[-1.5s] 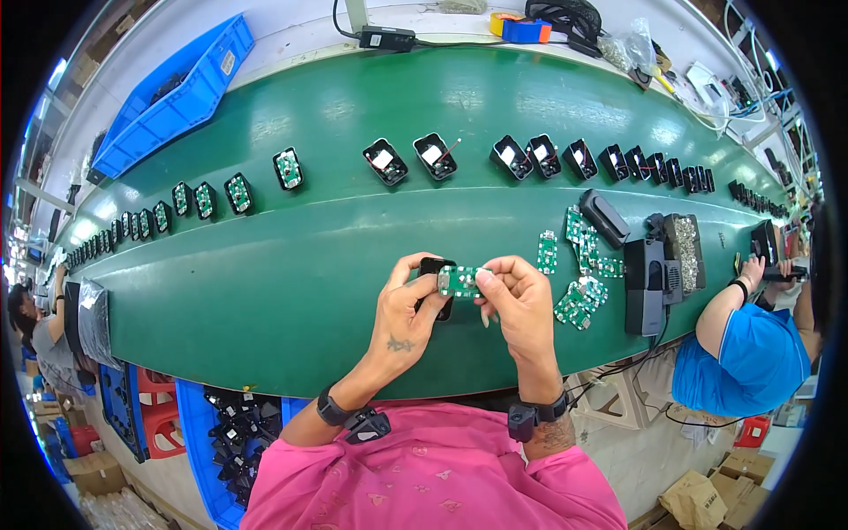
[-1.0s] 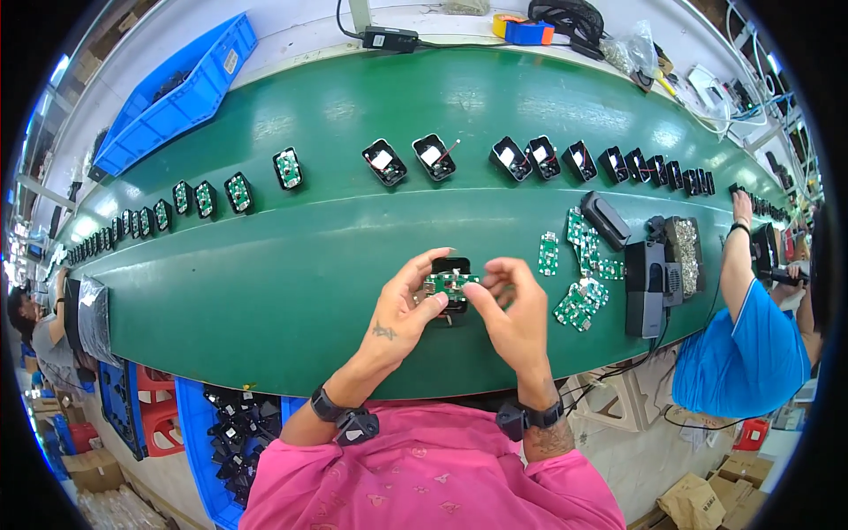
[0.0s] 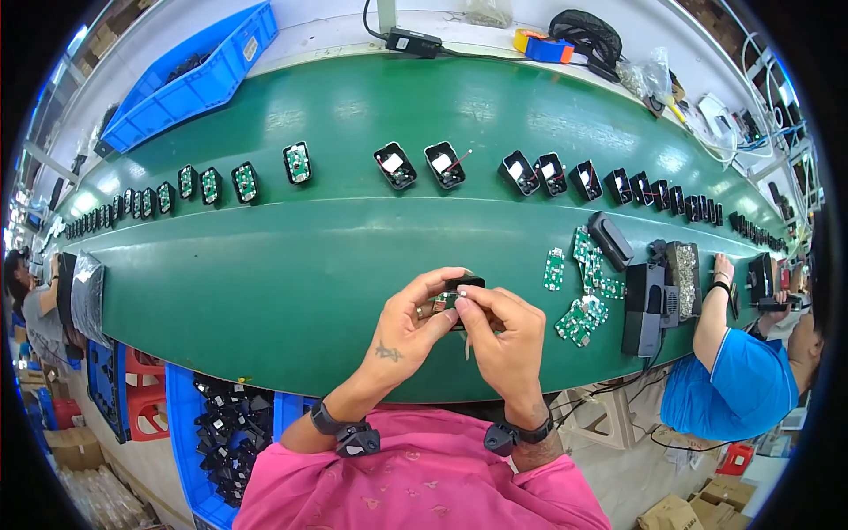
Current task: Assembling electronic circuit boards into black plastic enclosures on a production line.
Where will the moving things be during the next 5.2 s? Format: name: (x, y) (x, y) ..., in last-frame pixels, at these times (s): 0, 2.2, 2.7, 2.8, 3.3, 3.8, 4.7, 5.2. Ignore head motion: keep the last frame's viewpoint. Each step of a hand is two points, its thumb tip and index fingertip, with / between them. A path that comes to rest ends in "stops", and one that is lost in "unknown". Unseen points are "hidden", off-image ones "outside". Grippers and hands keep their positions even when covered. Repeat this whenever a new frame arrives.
black plastic enclosure: (462, 299) (462, 275) (467, 266) (470, 266) (477, 266) (475, 267) (471, 268) (346, 175)
green circuit board: (453, 299) (464, 278) (480, 294) (474, 296) (482, 279) (473, 270) (470, 270) (346, 173)
left hand: (453, 313)/(460, 269) (448, 290)/(448, 246) (457, 293)/(467, 247) (457, 287)/(469, 247) (460, 284)/(472, 246) (462, 269)/(465, 242) (458, 273)/(458, 251) (336, 170)/(336, 157)
right hand: (465, 305)/(463, 292) (475, 280)/(478, 284) (489, 284)/(488, 303) (481, 291)/(485, 310) (485, 280)/(489, 299) (476, 276)/(488, 289) (469, 271)/(469, 241) (568, 270)/(586, 262)

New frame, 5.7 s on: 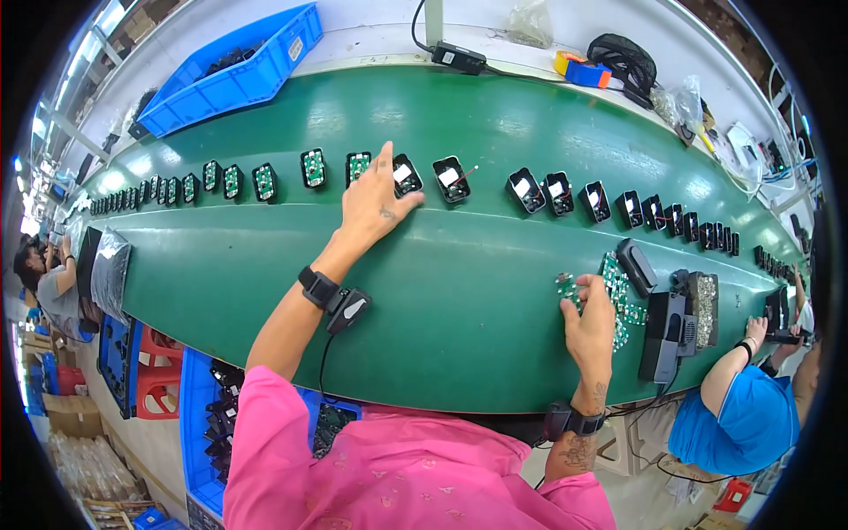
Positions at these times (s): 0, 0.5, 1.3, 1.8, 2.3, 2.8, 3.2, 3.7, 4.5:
black plastic enclosure: (404, 176) (478, 277) (481, 292) (489, 296) (515, 295) (519, 306) (526, 313) (532, 311) (535, 310)
green circuit board: (570, 290) (468, 318) (533, 288) (548, 284) (519, 301) (529, 305) (529, 315) (531, 311) (540, 313)
left hand: (421, 198)/(384, 142) (449, 308)/(484, 222) (473, 304)/(478, 310) (481, 304)/(487, 304) (495, 321)/(500, 271) (506, 321)/(509, 278) (506, 324)/(509, 287) (512, 319)/(511, 284) (511, 316)/(509, 281)
right hand: (567, 304)/(583, 281) (462, 340)/(456, 294) (512, 309)/(517, 285) (534, 293)/(529, 284) (508, 306)/(515, 298) (508, 308)/(512, 294) (501, 320)/(503, 308) (508, 321)/(511, 313) (526, 317)/(532, 308)

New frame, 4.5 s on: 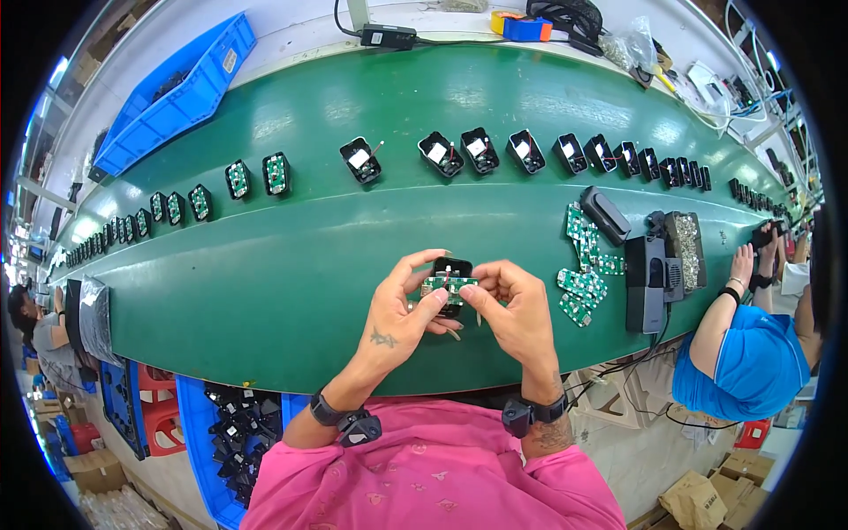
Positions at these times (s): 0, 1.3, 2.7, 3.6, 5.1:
black plastic enclosure: (449, 285) (451, 268) (451, 272) (442, 283) (440, 230)
green circuit board: (449, 289) (454, 277) (455, 285) (444, 297) (439, 229)
left hand: (444, 291)/(439, 254) (445, 283)/(434, 242) (449, 294)/(454, 254) (443, 307)/(435, 254) (431, 228)/(427, 217)
right hand: (465, 289)/(471, 278) (466, 295)/(469, 293) (469, 296)/(474, 296) (463, 290)/(461, 293) (450, 232)/(445, 200)

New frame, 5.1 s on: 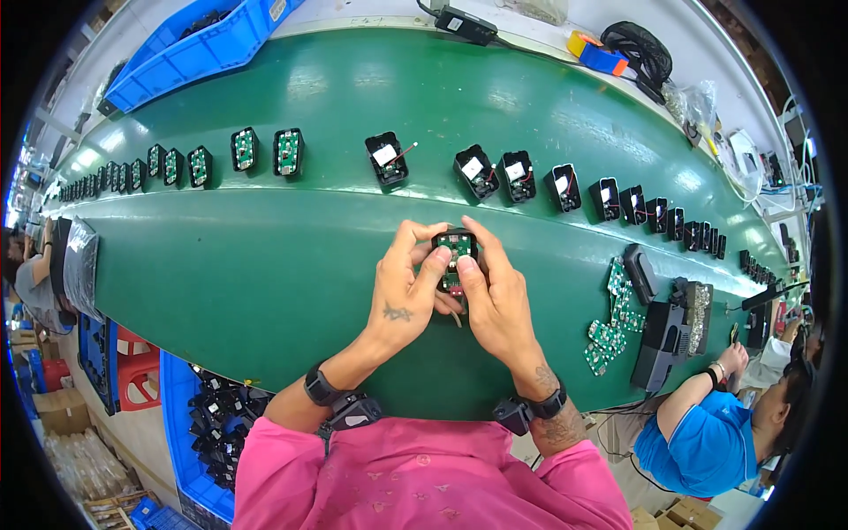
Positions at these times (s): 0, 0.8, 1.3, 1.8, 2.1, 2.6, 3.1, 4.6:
black plastic enclosure: (454, 261) (417, 245) (334, 151) stops
green circuit board: (454, 261) (417, 244) (334, 149) stops
black plastic enclosure: (387, 159) (387, 159) (387, 159) (455, 266) (465, 276) (461, 265) (467, 275) (489, 268)
green circuit board: (598, 359) (598, 359) (598, 359) (598, 359) (598, 359) (597, 337) (535, 304) (496, 270)
left hand: (443, 253)/(441, 237) (401, 227)/(401, 207) (369, 157)/(343, 105) (466, 295)/(486, 229) (484, 311)/(494, 242) (472, 294)/(483, 278) (485, 291)/(485, 285) (486, 281)/(492, 243)
right hand: (464, 262)/(466, 223) (475, 267)/(483, 229) (494, 260)/(497, 243) (485, 264)/(497, 242) (504, 273)/(512, 267) (588, 352)/(604, 329) (559, 302)/(533, 285) (503, 282)/(510, 276)

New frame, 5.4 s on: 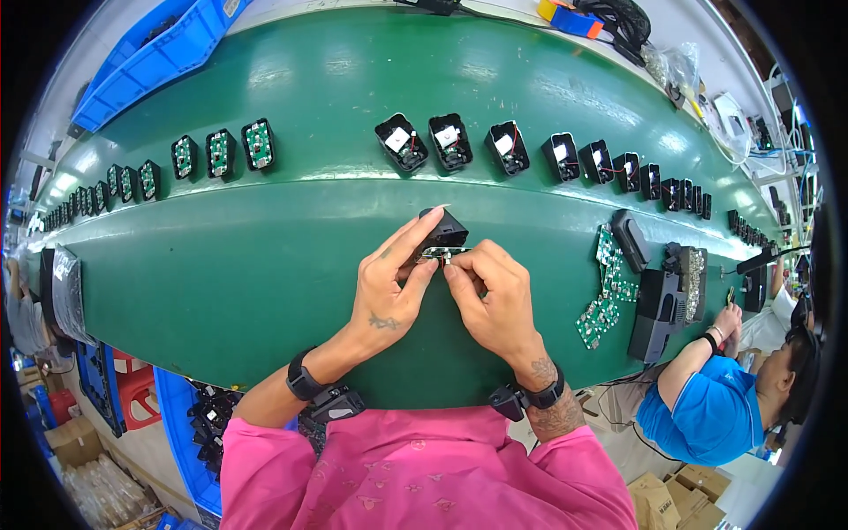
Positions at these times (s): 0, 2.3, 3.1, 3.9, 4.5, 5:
black plastic enclosure: (441, 238) (463, 240) (466, 239) (465, 235) (482, 233) (481, 240)
green circuit board: (444, 252) (456, 259) (464, 246) (467, 258) (480, 243) (479, 243)
left hand: (429, 264)/(438, 213) (446, 254)/(458, 205) (451, 237)/(450, 204) (449, 249)/(443, 203) (452, 245)/(465, 195) (466, 235)/(464, 206)
right hand: (453, 270)/(455, 267) (467, 262)/(473, 278) (471, 255)/(483, 265) (470, 264)/(468, 271) (479, 250)/(481, 268) (478, 248)/(488, 264)

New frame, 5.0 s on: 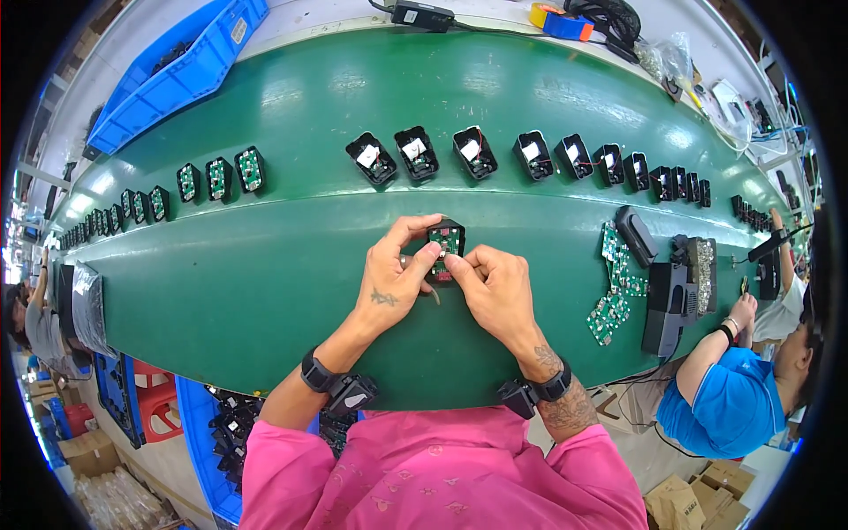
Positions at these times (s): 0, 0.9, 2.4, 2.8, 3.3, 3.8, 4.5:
black plastic enclosure: (445, 248) (453, 249) (472, 260) (291, 174) (315, 157) stops
green circuit board: (444, 252) hidden (471, 257) (291, 172) (315, 155) stops
black plastic enclosure: (371, 159) (371, 159) (371, 159) (371, 159) (371, 159) (441, 245) (472, 278)
green circuit board: hidden hidden (633, 247) (633, 247) (602, 230) (583, 210) (514, 231)
left hand: (436, 245)/(435, 218) (441, 263)/(443, 231) (441, 243)/(450, 260) (281, 167)/(283, 155) (336, 166)/(303, 127) (453, 253)/(435, 225) (494, 284)/(465, 276)
right hand: (452, 258)/(465, 273) (459, 260)/(457, 221) (475, 274)/(468, 230) (587, 260)/(607, 242) (591, 247)/(600, 230) (569, 216)/(555, 218) (508, 255)/(495, 248)

